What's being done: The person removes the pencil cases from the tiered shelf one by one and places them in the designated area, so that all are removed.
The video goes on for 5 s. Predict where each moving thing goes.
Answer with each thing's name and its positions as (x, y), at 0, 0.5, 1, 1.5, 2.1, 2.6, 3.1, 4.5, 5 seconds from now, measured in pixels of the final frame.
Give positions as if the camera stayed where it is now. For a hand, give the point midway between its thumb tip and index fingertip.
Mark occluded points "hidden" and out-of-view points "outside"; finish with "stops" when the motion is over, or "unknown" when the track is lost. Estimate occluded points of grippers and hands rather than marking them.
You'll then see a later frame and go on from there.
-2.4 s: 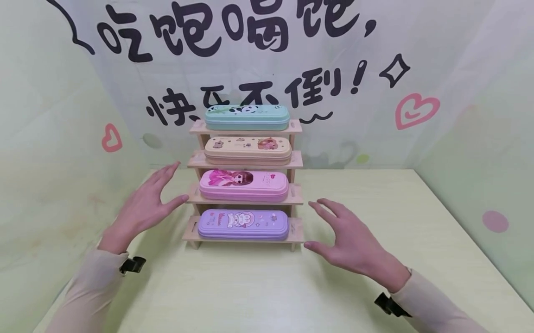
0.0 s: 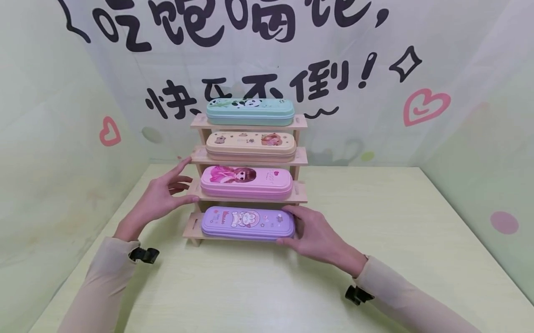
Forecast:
purple pencil case: (248, 222) (248, 222) (250, 225) (252, 227) (255, 226) (255, 225) (262, 226) (338, 221) (366, 207)
right hand: (279, 227) (277, 228) (279, 229) (281, 232) (283, 230) (284, 228) (293, 226) (375, 226) (405, 214)

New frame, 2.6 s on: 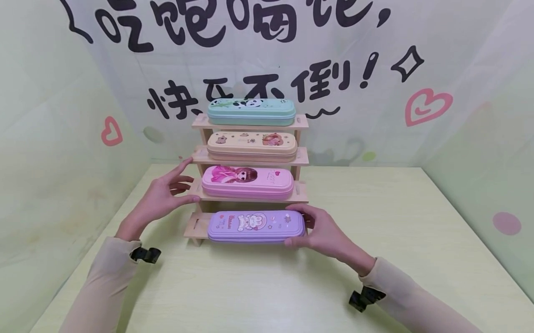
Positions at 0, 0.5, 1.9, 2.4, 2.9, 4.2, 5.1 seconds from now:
purple pencil case: (256, 225) (263, 226) (339, 222) (368, 208) (378, 194) (363, 182) (355, 179)
right hand: (285, 228) (294, 226) (376, 226) (407, 214) (414, 199) (391, 180) (383, 180)

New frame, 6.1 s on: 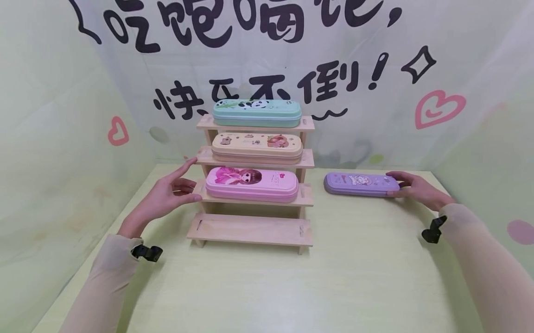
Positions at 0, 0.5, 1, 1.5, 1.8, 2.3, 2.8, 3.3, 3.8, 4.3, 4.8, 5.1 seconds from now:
right hand: (389, 184) (391, 184) (388, 191) (371, 205) (351, 204) (312, 194) (294, 189) (288, 189) (283, 186) (280, 188) stops

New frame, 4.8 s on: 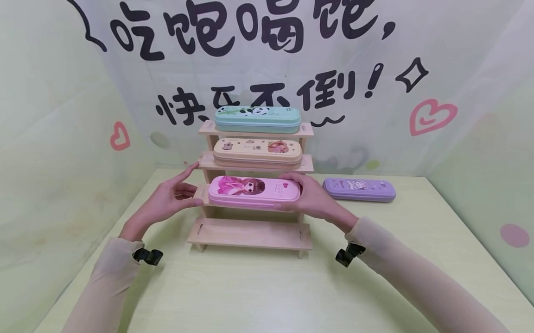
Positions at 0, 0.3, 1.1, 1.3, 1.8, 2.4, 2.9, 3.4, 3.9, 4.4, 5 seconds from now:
pink pencil case: (255, 191) (256, 192) (271, 199) (277, 201) (301, 205) (340, 209) (373, 208) (381, 214) (373, 213) (370, 210) (369, 211)
right hand: (277, 193) (278, 192) (296, 199) (302, 201) (326, 207) (366, 209) (400, 212) (406, 218) (397, 212) stops

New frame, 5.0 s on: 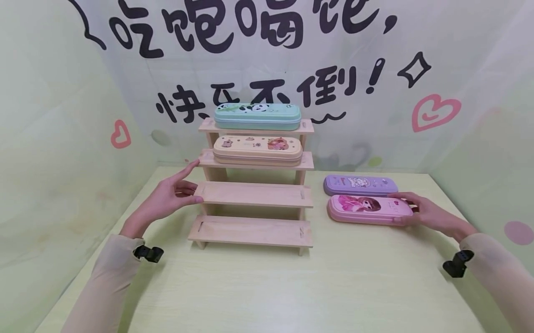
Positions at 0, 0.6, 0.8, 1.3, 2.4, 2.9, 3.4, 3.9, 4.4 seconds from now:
pink pencil case: (370, 208) (369, 207) (368, 206) (368, 206) (340, 207) stops
right hand: (395, 208) (395, 206) (396, 206) (396, 205) (399, 204) (386, 199) (351, 189) (322, 170) (309, 153)

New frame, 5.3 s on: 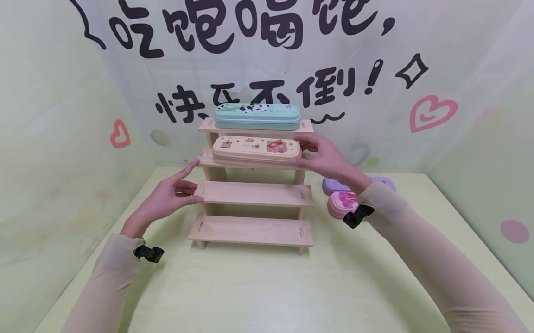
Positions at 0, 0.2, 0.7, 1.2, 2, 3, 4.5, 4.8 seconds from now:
beige pencil case: (256, 149) (256, 148) (257, 150) (257, 151) (261, 158) (286, 179) (364, 208) (375, 218)
right hand: (293, 150) (289, 150) (282, 152) (280, 153) (290, 157) (318, 178) (398, 212) (409, 221)

